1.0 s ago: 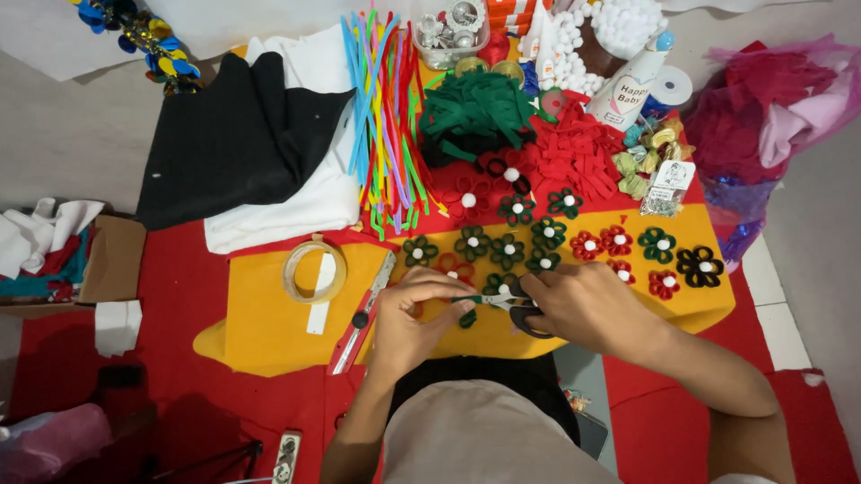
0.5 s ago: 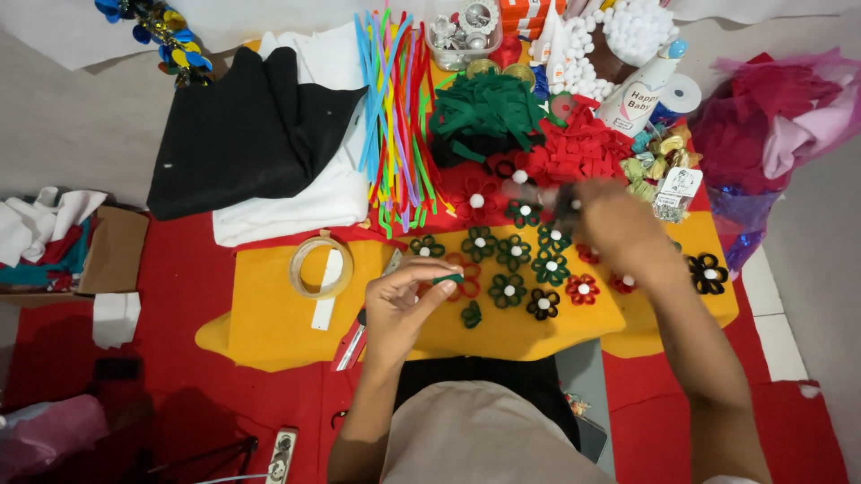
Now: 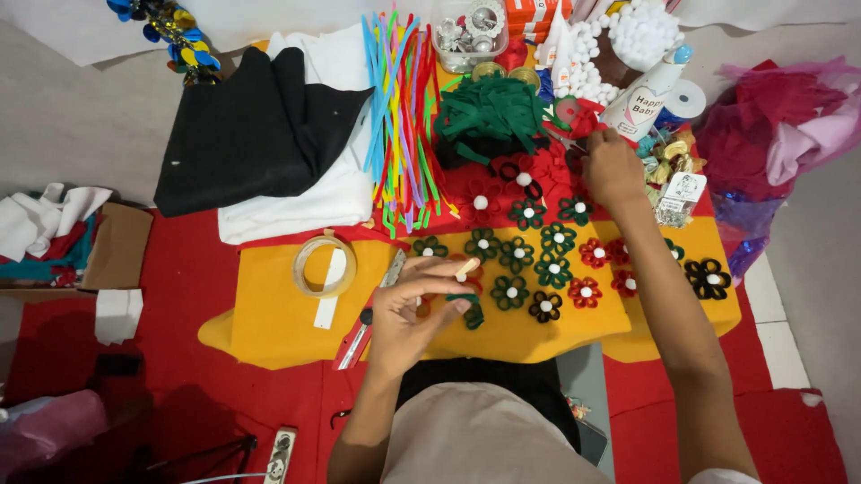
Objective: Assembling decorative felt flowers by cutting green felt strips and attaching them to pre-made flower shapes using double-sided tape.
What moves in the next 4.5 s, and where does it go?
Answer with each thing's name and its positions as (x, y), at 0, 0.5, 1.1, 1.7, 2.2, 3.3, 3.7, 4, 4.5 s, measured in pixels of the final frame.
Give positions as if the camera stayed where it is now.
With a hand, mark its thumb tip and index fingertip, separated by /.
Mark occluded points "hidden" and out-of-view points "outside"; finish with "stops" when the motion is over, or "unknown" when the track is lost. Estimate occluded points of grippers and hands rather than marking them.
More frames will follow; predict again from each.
green felt strip: (460, 297) (473, 307) (476, 307) (479, 303) (481, 312) (482, 316) (485, 319) (486, 319) (497, 309)
small piece of double-sided tape: (467, 269) (476, 269) (516, 284) (494, 311) (496, 315) hidden hidden hidden hidden
left hand: (480, 300)/(474, 288) (486, 313)/(481, 300) (494, 308)/(491, 298) (491, 304)/(488, 297) (496, 314)/(495, 303) (504, 313)/(501, 308) (505, 317)/(498, 309) (506, 324)/(493, 305) (484, 312)/(482, 303)
right hand: (582, 160)/(592, 149) (488, 261)/(480, 247) (530, 269)/(524, 271) (500, 306)/(506, 305) (502, 300)/(508, 298) (502, 309)/(511, 303) (510, 308)/(512, 309) (515, 311)/(540, 293) (514, 296)/(512, 297)

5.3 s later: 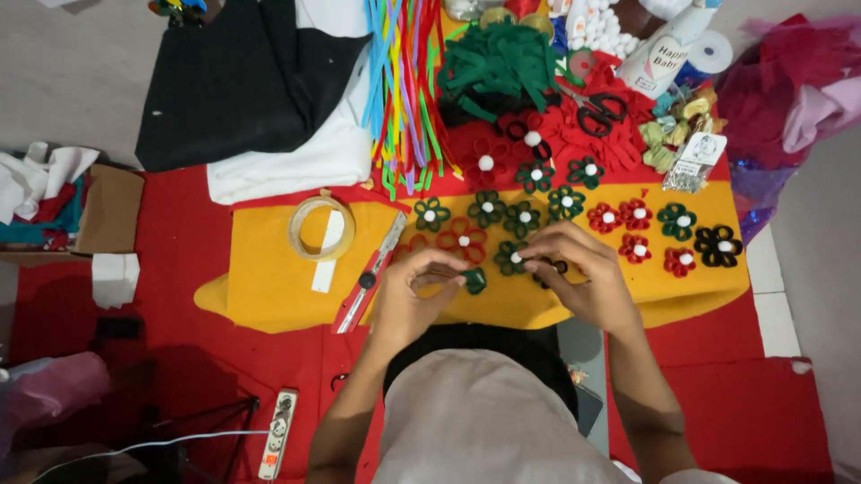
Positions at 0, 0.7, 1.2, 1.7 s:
green felt strip: (527, 261) (489, 284) (506, 282) (507, 285)
left hand: (463, 283)/(462, 269) (477, 278)/(480, 238) (474, 274)/(475, 269) (478, 278)/(477, 269)
right hand: (524, 262)/(521, 254) (501, 274)/(495, 282) (502, 285)/(506, 284) (504, 283)/(508, 287)

